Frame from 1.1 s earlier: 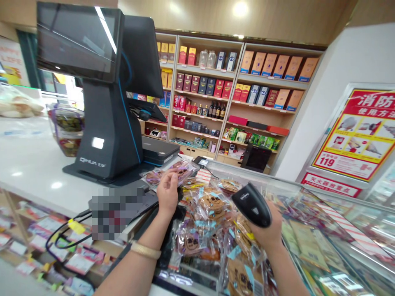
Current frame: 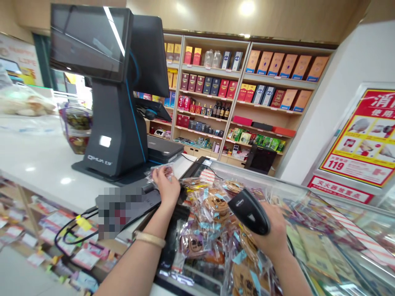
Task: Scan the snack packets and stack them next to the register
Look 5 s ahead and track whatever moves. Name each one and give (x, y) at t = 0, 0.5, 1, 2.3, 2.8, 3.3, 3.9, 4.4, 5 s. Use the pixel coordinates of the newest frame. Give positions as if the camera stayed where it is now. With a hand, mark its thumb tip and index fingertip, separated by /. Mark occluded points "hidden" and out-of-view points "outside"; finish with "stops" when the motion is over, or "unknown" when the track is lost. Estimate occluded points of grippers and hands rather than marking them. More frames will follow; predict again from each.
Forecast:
purple-trimmed snack packet: (162, 172) (153, 177) (153, 177) (153, 177) (153, 177) (153, 177) (153, 177) (153, 177) hidden
blue-trimmed snack packet: hidden (193, 182) (189, 174) (165, 169) (158, 172) (161, 171) (161, 171) (161, 171) hidden
blue-trimmed snack packet: (215, 205) (215, 205) (215, 205) (215, 205) (215, 205) (216, 203) (206, 181) (194, 176) (157, 172)
left hand: (173, 176)/(168, 167) (187, 180)/(184, 175) (191, 181)/(189, 175) (172, 175)/(162, 167) (178, 174)/(175, 169) (212, 221)/(216, 188) (203, 198)/(209, 185) (196, 187)/(195, 175) (174, 179)/(160, 163)

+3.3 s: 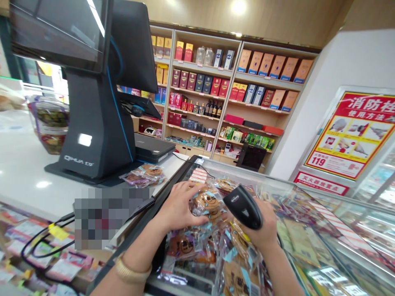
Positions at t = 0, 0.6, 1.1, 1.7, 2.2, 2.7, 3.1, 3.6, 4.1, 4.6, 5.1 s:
blue-trimmed snack packet: (207, 203) (196, 181) (184, 176) (144, 173) (143, 171) (143, 171) (143, 171) hidden hidden hidden hidden
purple-trimmed snack packet: hidden hidden hidden hidden (203, 200) (195, 188) (197, 187) (147, 163) (141, 169) stops
yellow-trimmed snack packet: hidden hidden hidden hidden hidden hidden hidden (188, 189) (188, 189) (191, 186) (196, 177)
left hand: (203, 221)/(207, 187) (194, 198)/(200, 184) (187, 187)/(185, 174) (164, 180)/(148, 163) (200, 212)/(198, 181) (192, 199)/(195, 176) (194, 200)/(196, 177) (155, 167)/(144, 158) (178, 172)/(173, 163) (189, 186)/(186, 181) (189, 181)/(190, 173)

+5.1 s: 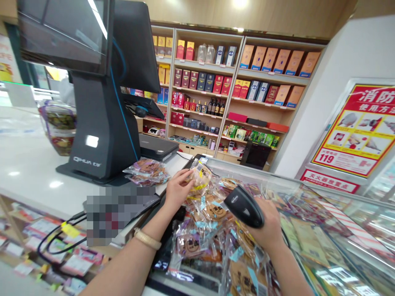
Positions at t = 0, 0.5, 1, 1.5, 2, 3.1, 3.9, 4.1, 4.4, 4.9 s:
yellow-trimmed snack packet: (200, 176) (204, 176) (149, 157) (148, 165) (148, 165) (148, 165) hidden hidden hidden hidden
blue-trimmed snack packet: (213, 207) (213, 207) (213, 207) (213, 207) (214, 208) (202, 181) (150, 161) stops
left hand: (193, 180)/(194, 172) (197, 181)/(200, 173) (159, 167)/(142, 156) (181, 173)/(177, 161) (212, 227)/(216, 196) (199, 180)/(193, 172) (153, 162)/(143, 152) (156, 165)/(142, 154) (173, 168)/(167, 158) (191, 190)/(190, 186)

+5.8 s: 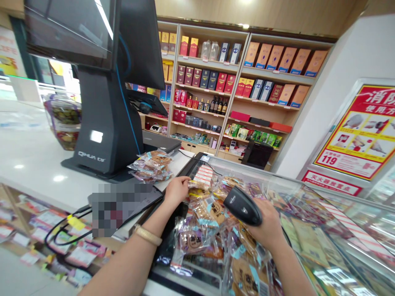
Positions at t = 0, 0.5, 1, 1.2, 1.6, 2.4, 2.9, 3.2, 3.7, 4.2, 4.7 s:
yellow-trimmed snack packet: (199, 185) (203, 180) (204, 180) (194, 167) (153, 155) stops
blue-trimmed snack packet: (210, 211) (210, 211) (210, 211) (210, 211) (210, 211) (213, 208) (211, 184) (213, 186) (184, 173) (183, 177) (183, 177)
left hand: (186, 181)/(191, 181) (197, 177)/(192, 178) (198, 178)/(194, 178) (185, 167)/(183, 167) (158, 162)/(154, 153) (207, 218)/(202, 205) (208, 191)/(205, 182) (208, 192)/(206, 183) (183, 176)/(179, 166) (195, 198)/(198, 184) (195, 193)/(202, 190)

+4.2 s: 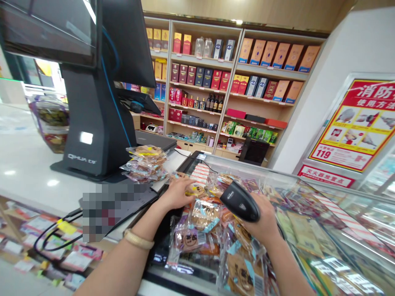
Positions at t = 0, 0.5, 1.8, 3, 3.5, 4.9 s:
yellow-trimmed snack packet: (196, 190) (196, 189) (198, 175) (180, 177) (180, 177) hidden
blue-trimmed snack packet: (205, 215) (205, 215) (205, 215) (205, 215) (206, 210) (177, 174)
left hand: (191, 196)/(194, 182) (191, 192)/(198, 188) (193, 176)/(186, 166) (201, 203)/(199, 190) (205, 206)/(201, 187) (180, 181)/(175, 166)

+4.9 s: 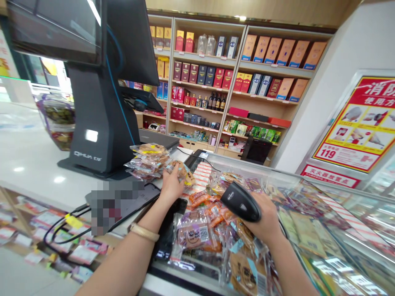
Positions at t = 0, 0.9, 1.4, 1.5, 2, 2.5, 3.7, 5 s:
black barcode scanner: (241, 201) (241, 203) (245, 201) (244, 201) (241, 200) (243, 197) (259, 191) (248, 195)
purple-trimmed snack packet: (193, 234) (194, 234) (197, 176) (196, 175) (201, 175) (197, 173) (179, 168) (179, 168)
yellow-trimmed snack packet: hidden hidden hidden hidden hidden hidden (227, 200) (209, 177)
left hand: (182, 179)/(177, 164) (192, 239)/(198, 215) (198, 175)/(196, 172) (196, 171)/(193, 168) (202, 182)/(198, 162) (195, 172)/(189, 162) (226, 210)/(234, 200) (202, 177)/(197, 164)
right hand: (241, 209)/(242, 205) (241, 209)/(244, 209) (239, 208)/(244, 201) (240, 208)/(243, 202) (240, 207)/(242, 200) (237, 205)/(242, 194) (258, 200)/(261, 195) (247, 203)/(249, 200)

